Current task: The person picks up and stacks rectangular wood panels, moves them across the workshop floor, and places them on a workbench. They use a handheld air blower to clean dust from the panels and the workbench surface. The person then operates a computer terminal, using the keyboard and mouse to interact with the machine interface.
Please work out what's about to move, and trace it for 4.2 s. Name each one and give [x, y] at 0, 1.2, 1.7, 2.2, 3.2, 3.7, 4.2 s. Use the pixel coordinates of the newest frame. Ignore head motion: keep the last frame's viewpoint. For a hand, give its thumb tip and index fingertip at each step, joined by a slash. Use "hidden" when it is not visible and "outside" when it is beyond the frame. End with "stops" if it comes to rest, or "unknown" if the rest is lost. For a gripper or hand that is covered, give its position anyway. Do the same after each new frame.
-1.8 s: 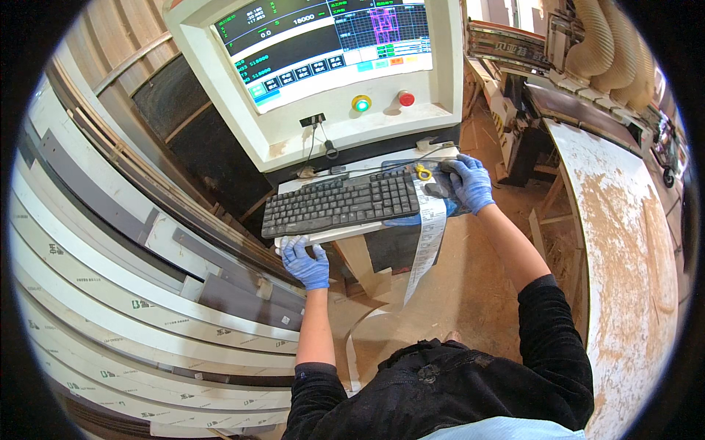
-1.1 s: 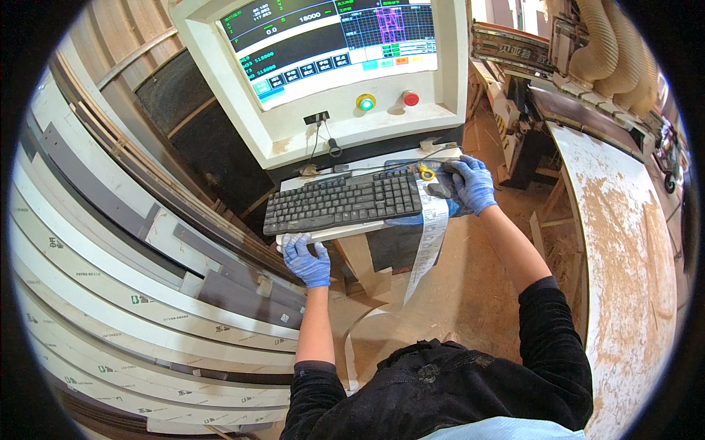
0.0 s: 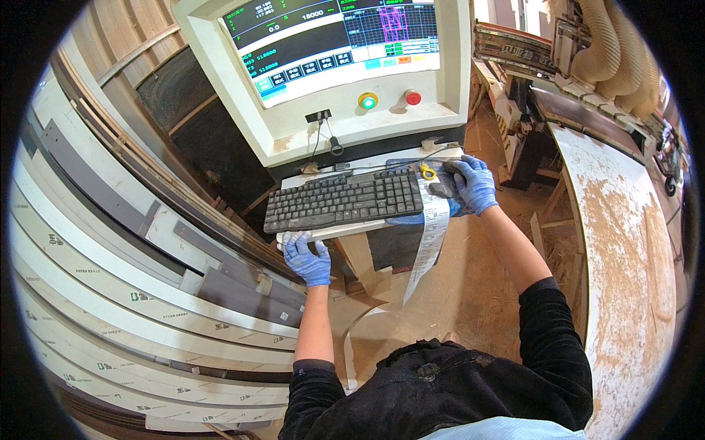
right hand: [459, 174]/[454, 163] [459, 177]/[455, 165] [459, 176]/[455, 165] [458, 177]/[455, 165] [459, 176]/[455, 164] [458, 175]/[456, 163] [456, 231]/[460, 220]

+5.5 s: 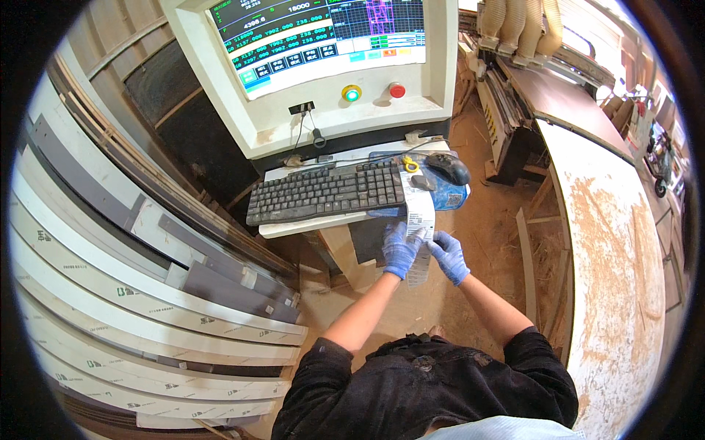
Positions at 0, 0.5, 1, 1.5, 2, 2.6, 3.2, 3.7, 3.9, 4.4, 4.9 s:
white printed label strip: [420, 223] [416, 219] [419, 216] [420, 226] [390, 232] [348, 226] [348, 159] [350, 164] [343, 164] [481, 159] hidden
left hand: [419, 230]/[414, 224] [416, 228]/[414, 213] [415, 229]/[417, 217] [408, 233]/[410, 228] [393, 240]/[386, 225] [291, 196]/[288, 186] [265, 182]/[273, 180] [390, 245]/[387, 231] [402, 253]/[399, 240] [384, 266]/[383, 257] [389, 249]/[380, 241]
right hand: [427, 243]/[426, 240] [424, 189]/[425, 174] [427, 173]/[425, 166] [420, 185]/[422, 173] [427, 218]/[428, 201] [438, 271]/[434, 266] [433, 125]/[437, 117] [433, 148]/[435, 133] [421, 170]/[412, 146] [555, 162]/[556, 159] [620, 365]/[617, 369]

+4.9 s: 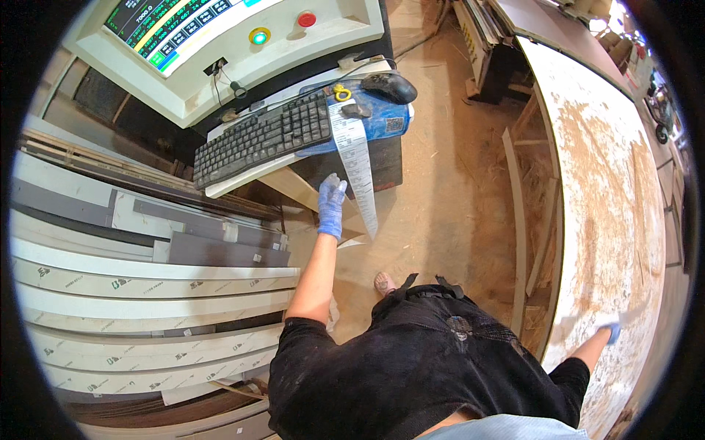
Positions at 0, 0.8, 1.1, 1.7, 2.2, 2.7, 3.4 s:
white printed label strip: [357, 165] [362, 168] [355, 170] [308, 171] [310, 172] [315, 172] [327, 177]
left hand: [341, 184]/[332, 176] [359, 161]/[357, 156] [362, 162]/[360, 156] [292, 86]/[288, 74] [267, 74]/[262, 70] [266, 81]/[262, 76] [292, 117]/[297, 110]
right hand: [614, 317]/[611, 321] [417, 123]/[414, 103] [352, 111]/[352, 101] [357, 175]/[334, 182] [365, 217]/[361, 214] [370, 215]/[367, 213] [370, 209]/[365, 207]

